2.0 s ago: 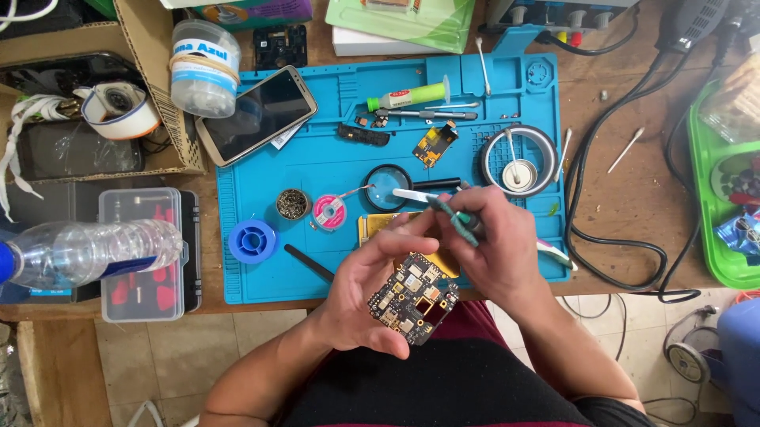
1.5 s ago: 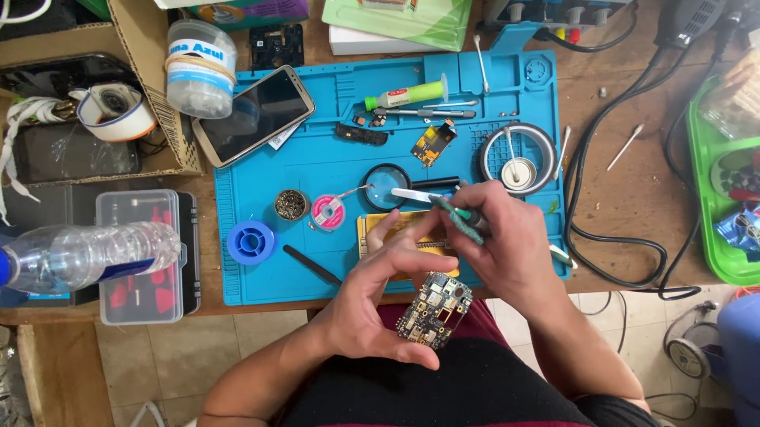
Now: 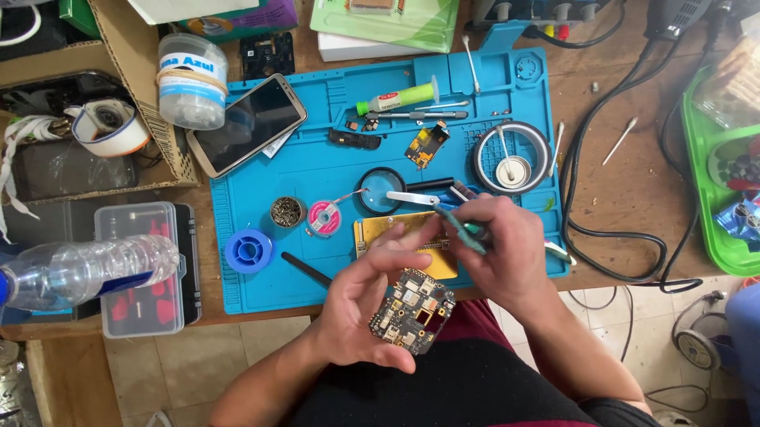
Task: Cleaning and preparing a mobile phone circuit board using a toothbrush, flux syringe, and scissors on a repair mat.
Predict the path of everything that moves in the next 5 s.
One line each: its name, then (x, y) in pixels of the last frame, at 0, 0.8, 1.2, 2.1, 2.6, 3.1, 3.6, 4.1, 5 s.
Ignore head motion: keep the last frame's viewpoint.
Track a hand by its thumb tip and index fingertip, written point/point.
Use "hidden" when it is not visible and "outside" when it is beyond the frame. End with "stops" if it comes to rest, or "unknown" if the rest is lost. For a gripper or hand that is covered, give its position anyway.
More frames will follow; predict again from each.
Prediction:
phone circuit board: (412, 311) (389, 310) (400, 314) (409, 306) (421, 305) (425, 308) (407, 295) (398, 277) (336, 91)
green scouring pad: (463, 231) (475, 231) (468, 226) (475, 235) (479, 238) (467, 240) (478, 238) (475, 232) (476, 225)
small clear syringe: (475, 229) (485, 227) (480, 225) (483, 233) (493, 238) (478, 238) (489, 235) (484, 227) (494, 223)
left hand: (410, 368)/(427, 262) (384, 363)/(411, 257) (388, 375)/(422, 268) (404, 360)/(426, 259) (416, 359)/(439, 258) (418, 362)/(442, 260) (403, 347)/(425, 248) (400, 328)/(413, 231) (346, 120)/(320, 55)
right hand: (448, 228)/(459, 217) (462, 227)/(475, 218) (458, 225)/(474, 211) (461, 228)/(473, 221) (468, 228)/(479, 225) (454, 234)/(465, 228) (466, 226)/(482, 225) (463, 223)/(476, 215) (463, 222)/(474, 213)

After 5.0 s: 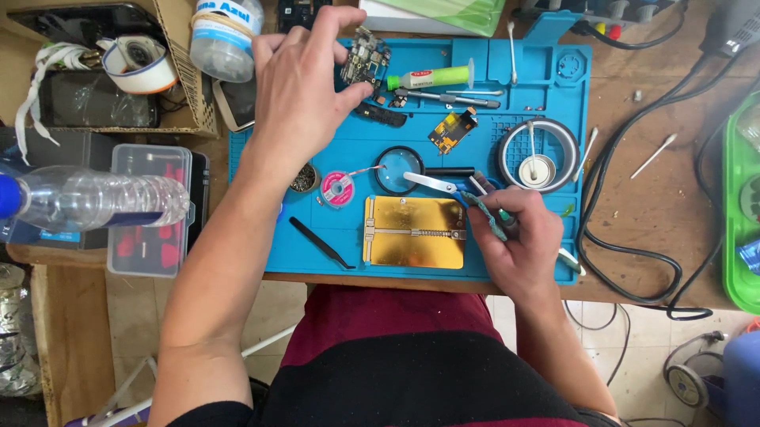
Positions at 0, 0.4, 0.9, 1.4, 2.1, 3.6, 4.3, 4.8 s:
green scouring pad: (488, 217) (488, 220) (477, 215) (482, 200) (509, 190) (473, 167) (479, 156) (479, 156)
small clear syringe: (507, 217) (507, 218) (513, 213) (518, 216) (541, 210) (501, 217) (491, 234) (486, 244)
tin of brass wool: (304, 178) (304, 178) (304, 178) (297, 175) (328, 130) stops
pink desoldering wick spool: (337, 187) (337, 187) (337, 187) (337, 187) (337, 187) (388, 236) (330, 204) (355, 223)
left hand: (371, 91)/(354, 18) (366, 94)/(353, 21) (332, 171)/(326, 118) (300, 199)/(301, 130) (336, 190)/(327, 129) (402, 255)/(394, 210) (347, 232)/(327, 178) (351, 219)/(373, 220)
right hand: (475, 212)/(488, 204) (474, 210)/(487, 206) (464, 205)/(489, 204) (470, 197)/(501, 209) (495, 185)/(532, 205) (459, 220)/(474, 187) (483, 225)/(485, 210) (482, 199)/(506, 199)

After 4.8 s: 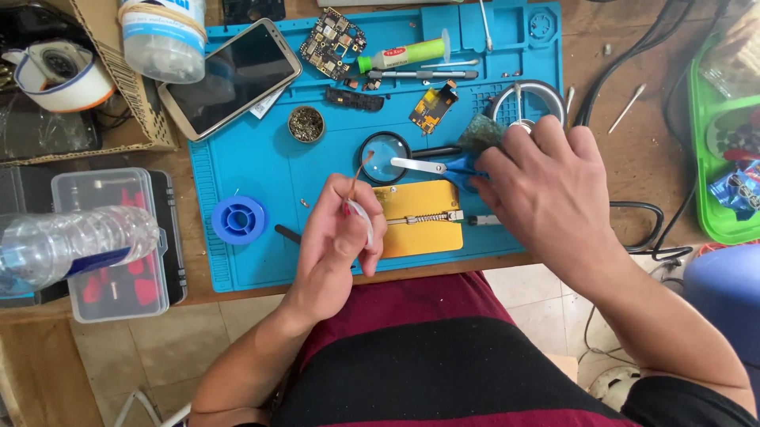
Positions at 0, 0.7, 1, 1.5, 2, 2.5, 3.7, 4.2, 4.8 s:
pink desoldering wick spool: (359, 222) (378, 263) (379, 258) (388, 257) (381, 242) (365, 249) (371, 251) (375, 154) (394, 32)
blue-handled scissors: (444, 168) (526, 173) (528, 159) (493, 177) (502, 179) (467, 258) (515, 237) (518, 194) (498, 199)
left hand: (360, 220)/(377, 215) (394, 236)/(413, 251) (421, 244)/(422, 254) (421, 242)/(408, 253) (430, 224)/(422, 227) (423, 225)/(420, 228) (428, 240)/(414, 248) (405, 147)/(412, 124) (374, 20)/outside
right hand: (476, 174)/(502, 171) (526, 226)/(506, 216) (489, 209)/(464, 183) (447, 226)/(466, 175) (447, 214)/(479, 170) (459, 305)/(460, 292) (486, 276)/(466, 239) (517, 241)/(462, 238) (495, 246)/(452, 240)

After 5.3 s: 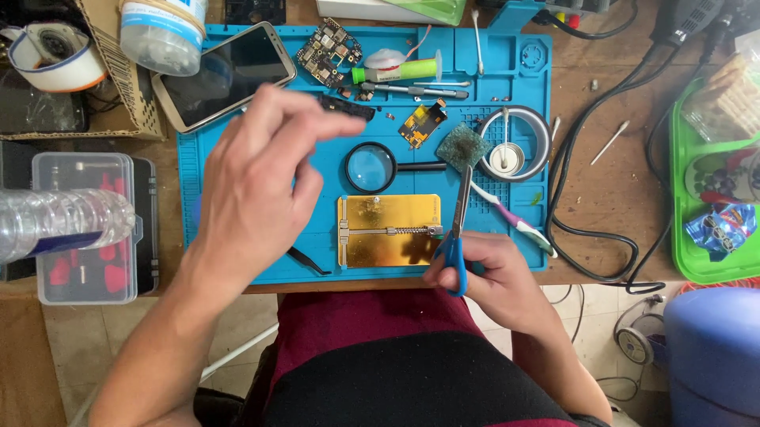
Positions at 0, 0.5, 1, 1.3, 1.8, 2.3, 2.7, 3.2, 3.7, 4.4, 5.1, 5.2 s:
tin of brass wool: (298, 126) (298, 126) (318, 120) (322, 117) (456, 39) (460, 49) stops
blue-handled scissors: (457, 234) (423, 241) (456, 234) (484, 208) (500, 200) (507, 196) (502, 196) (577, 165) (577, 167) (597, 171) (606, 176) (608, 176)
small round metal tin: (506, 159) (506, 159) (506, 159) (506, 159) (506, 159) (506, 159) (506, 159) (506, 159) (506, 159) (516, 162) (545, 128) (543, 110)
left hand: (292, 155)/(353, 121) (303, 161)/(275, 102) (324, 144)/(314, 96) (326, 144)/(310, 95) (455, 72)/(453, 12) (463, 74)/(454, 19) (451, 199)/(447, 166) (458, 161)/(461, 138) (491, 169)/(498, 148) (517, 151)/(528, 130) (548, 108)/(550, 107) (548, 92)/(563, 84)
right hand: (438, 277)/(429, 279) (407, 284)/(425, 280) (437, 272)/(455, 273) (460, 243)/(475, 247) (473, 231)/(489, 235) (481, 230)/(501, 239) (475, 230)/(499, 236) (554, 185)/(568, 195) (550, 183)/(557, 187) (564, 187)/(579, 193) (579, 198)/(593, 208) (576, 198)/(591, 211)

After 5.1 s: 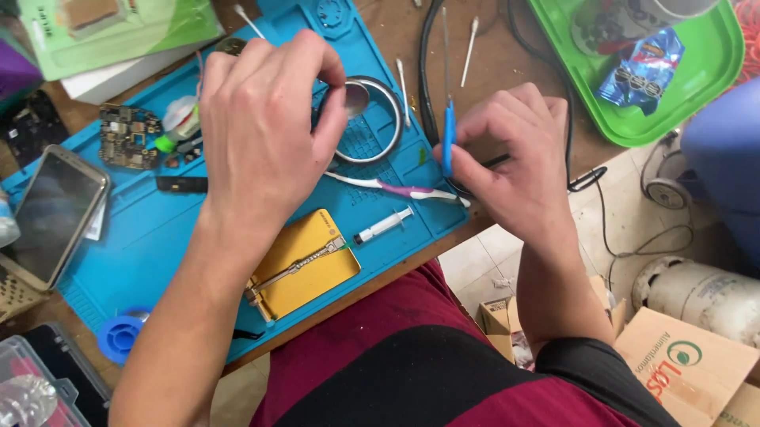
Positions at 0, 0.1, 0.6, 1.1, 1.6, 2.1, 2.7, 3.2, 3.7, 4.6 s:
green scouring pad: hidden hidden hidden hidden hidden (305, 138) (302, 138) (284, 130) (276, 121) (274, 120)
blue-handled scissors: (449, 109) (450, 109) (444, 111) (430, 116) (425, 118) (415, 121) (405, 125) (402, 129) (397, 130) (393, 133)
small round metal tin: (351, 98) (326, 87) hidden hidden hidden hidden hidden hidden hidden hidden
dark tape roll: (361, 120) (361, 120) (362, 117) (352, 88) (356, 78) stops
left hand: (335, 79)/(326, 83) (313, 70)/(310, 58) (370, 162)/(340, 143) (338, 126)/(331, 120) (311, 145)/(291, 117) (290, 167)/(271, 132) (276, 169)/(258, 144) (248, 154)/(236, 137) (242, 149)/(227, 142) (250, 156)/(221, 139)
right hand: (435, 147)/(456, 149) (433, 148)/(455, 154) (435, 155)/(454, 164) (416, 156)/(434, 159) (418, 157)/(433, 161) (410, 159)/(424, 164) (398, 164)/(413, 169) (394, 165)/(408, 169) (390, 167)/(407, 170) (387, 168)/(402, 170)

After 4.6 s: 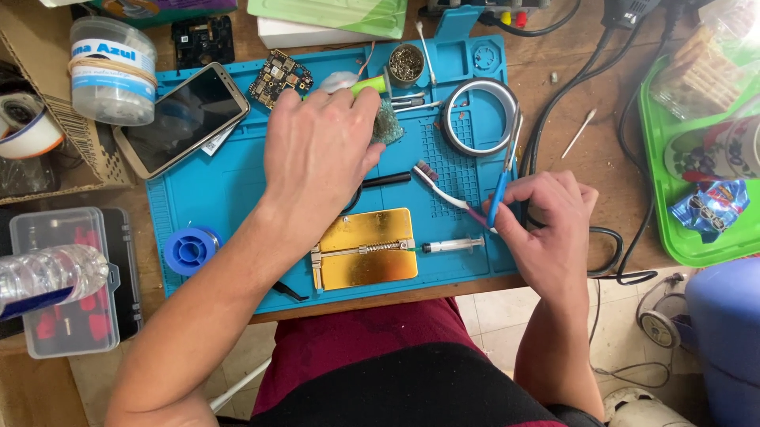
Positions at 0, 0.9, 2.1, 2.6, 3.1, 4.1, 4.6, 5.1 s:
green scouring pad: (387, 122) (412, 113) (458, 126) stops
blue-handled scissors: (506, 172) (506, 173) (454, 175) (493, 121) (467, 109) stops
small round metal tin: hidden hidden (237, 185) (255, 172) stops
left hand: (374, 142)/(362, 119) (381, 101)/(378, 116) (251, 179)/(244, 133) (224, 174)/(243, 141) (214, 174)/(230, 143) (300, 236)/(295, 237) (315, 262)/(314, 245) (309, 265)/(308, 250)
right hand: (487, 198)/(498, 205) (487, 206)/(499, 212) (443, 211)/(461, 214) (483, 156)/(507, 170) (489, 137)/(501, 132) (518, 320)/(524, 342) (494, 264)/(485, 277) (479, 275)/(476, 282)

